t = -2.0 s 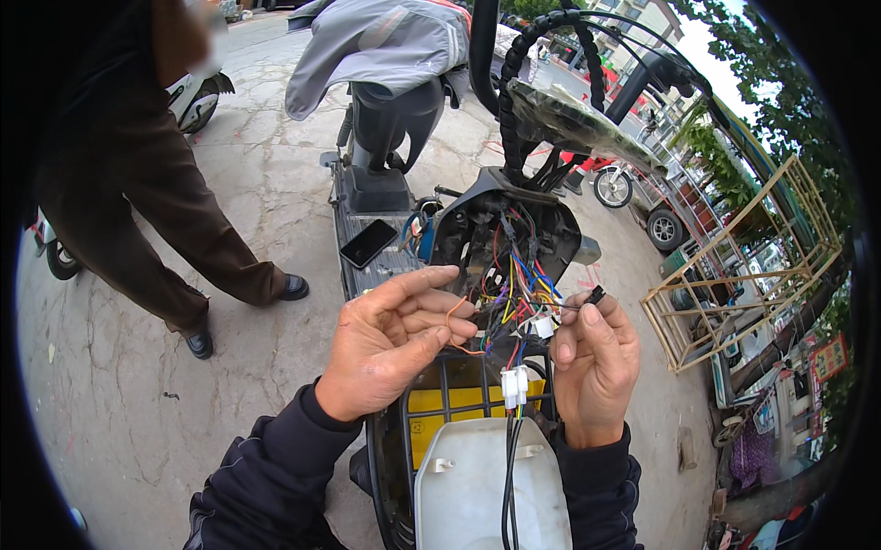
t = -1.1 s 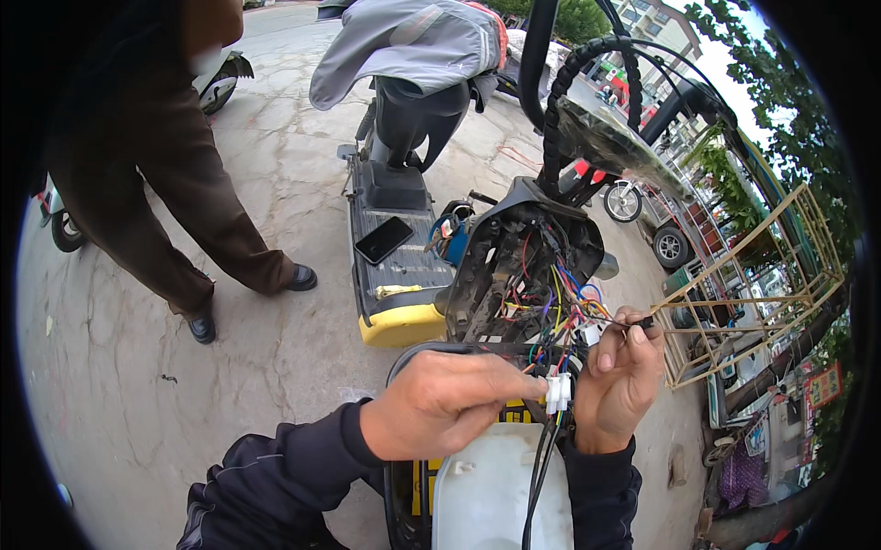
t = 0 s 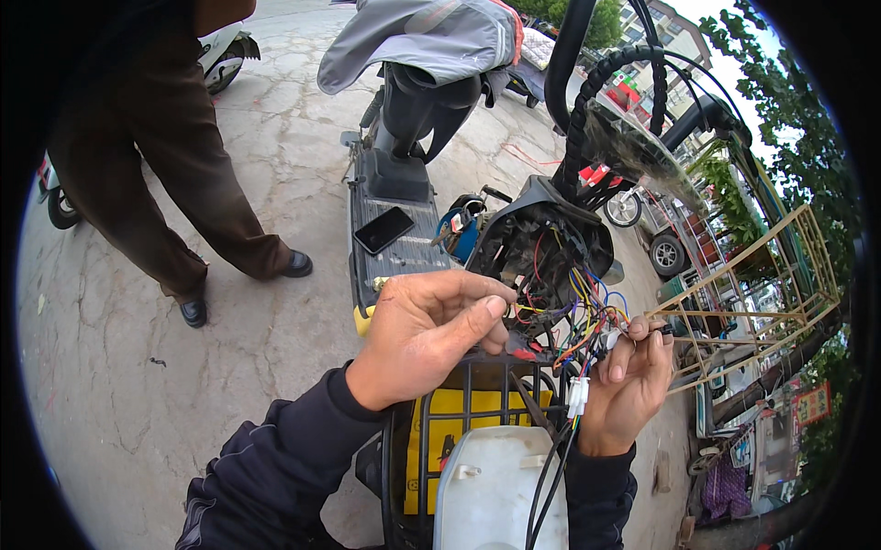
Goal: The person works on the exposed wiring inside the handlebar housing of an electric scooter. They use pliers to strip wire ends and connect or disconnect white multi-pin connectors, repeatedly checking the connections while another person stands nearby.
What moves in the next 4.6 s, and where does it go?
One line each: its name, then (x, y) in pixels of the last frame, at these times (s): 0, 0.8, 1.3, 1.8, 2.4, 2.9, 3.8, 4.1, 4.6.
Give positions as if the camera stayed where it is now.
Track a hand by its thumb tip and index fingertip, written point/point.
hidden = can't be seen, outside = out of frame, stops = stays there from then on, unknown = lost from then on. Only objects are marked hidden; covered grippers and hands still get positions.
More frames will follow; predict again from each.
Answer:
small black wire connector: (663, 330) (665, 333) (666, 332) (656, 340) (523, 299) (503, 259) (483, 250) stops
white multi-pin connector: hidden hidden hidden hidden (580, 328) hidden hidden hidden (556, 329)
bundle of multicolored wires: (586, 320) (588, 318) (590, 318) (575, 319) (556, 298) (525, 289) (517, 297) (521, 299) (530, 301)
left hand: (499, 308)/(509, 302) (486, 332)/(516, 307) (507, 318)/(502, 310) (530, 328)/(541, 284) (527, 325)/(535, 320) (500, 270)/(512, 285) (485, 263)/(501, 275) stops
right hand: (660, 338)/(656, 321) (663, 337)/(654, 331) (663, 339)/(656, 330) (645, 349)/(648, 330) (590, 351)/(605, 325) (519, 314)/(532, 288) (523, 366)/(534, 312) (534, 355)/(542, 314) (545, 352)/(555, 308)

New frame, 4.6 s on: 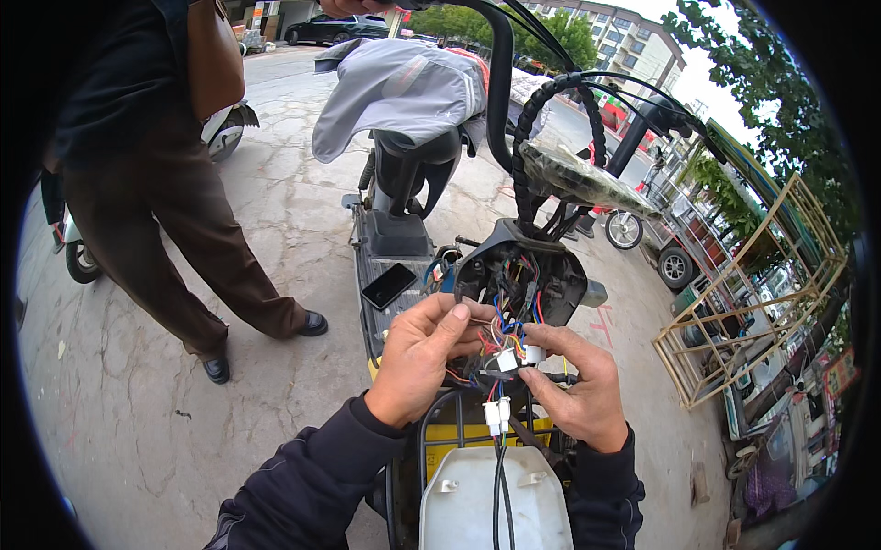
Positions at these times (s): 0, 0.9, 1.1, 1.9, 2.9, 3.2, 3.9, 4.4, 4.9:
small black wire connector: (458, 296) (453, 300) (453, 300) (459, 297) (460, 303) (466, 308) (482, 315) stops
white multi-pin connector: (533, 353) (532, 350) (534, 350) (560, 344) (545, 349) (560, 345) (577, 340) stops
bundle of multicolored wires: (505, 331) (503, 330) (505, 330) (517, 330) (509, 334) (522, 334) (534, 329) stops
left hand: (463, 306)/(477, 314) (459, 311)/(474, 316) (459, 311)/(475, 316) (465, 310)/(483, 314) (465, 316)/(483, 313) (470, 320)/(489, 317) (485, 331)/(503, 325) stops
right hand: (527, 375)/(529, 334) (528, 370)/(536, 340) (535, 370)/(538, 341) (561, 362)/(559, 338) (536, 364)/(543, 341) (548, 360)/(556, 337) (567, 354)/(573, 327) (571, 353)/(577, 326) (574, 350)/(578, 323)

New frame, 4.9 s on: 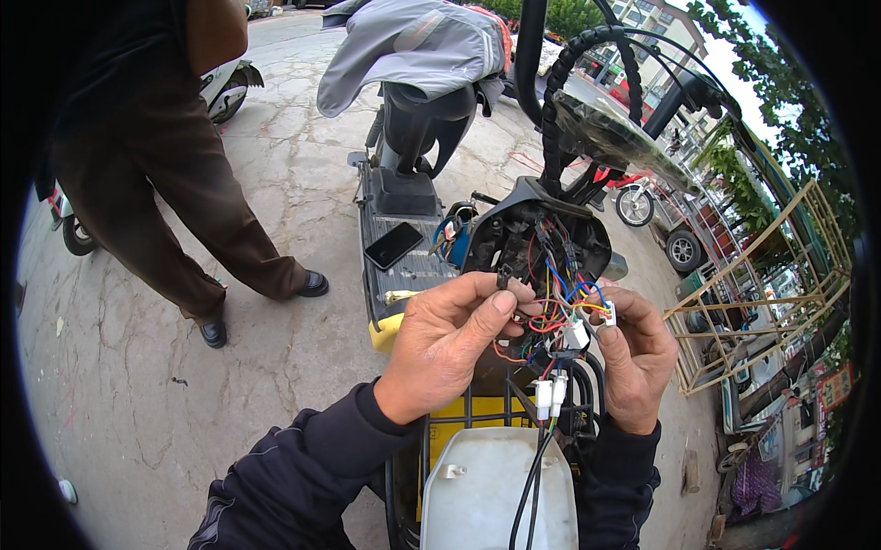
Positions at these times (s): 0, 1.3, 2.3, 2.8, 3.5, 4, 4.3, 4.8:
small black wire connector: (502, 279) (481, 282) (474, 280) (473, 278) (472, 275) (469, 270) (475, 278) (476, 274)
white multi-pin connector: (608, 313) (522, 319) (519, 315) (517, 314) (510, 311) (534, 301) (531, 302) (526, 303)
white multi-pin connector: (575, 334) (575, 334) (575, 334) (575, 334) (575, 334) (505, 320) (502, 307) (502, 293)
bundle of multicolored wires: (563, 298) (507, 293) (503, 287) (501, 287) (499, 285) (507, 290) (506, 287) (503, 283)
left hand: (508, 299)/(526, 294) (495, 301)/(507, 306) (493, 295)/(504, 277) (491, 295)/(501, 278) (487, 291)/(496, 274) (519, 325)/(495, 243) (522, 319)/(514, 256) (514, 301)/(514, 262)
right hand: (599, 328)/(603, 297) (524, 332)/(523, 309) (518, 329)/(523, 305) (517, 329)/(521, 305) (510, 325)/(513, 307) (530, 316)/(538, 300) (529, 314)/(536, 281) (512, 323)/(521, 274)

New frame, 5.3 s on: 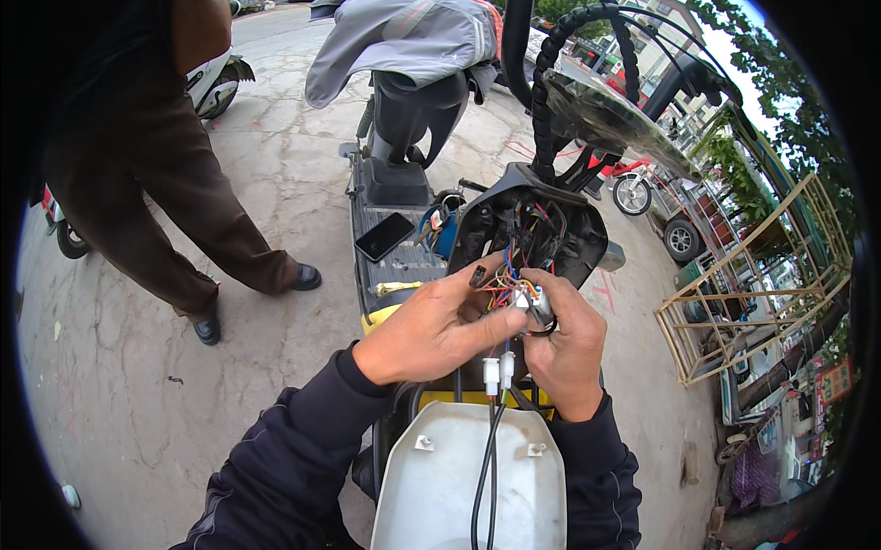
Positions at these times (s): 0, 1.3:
left hand: (520, 330)/(515, 256) (504, 315)/(514, 271)

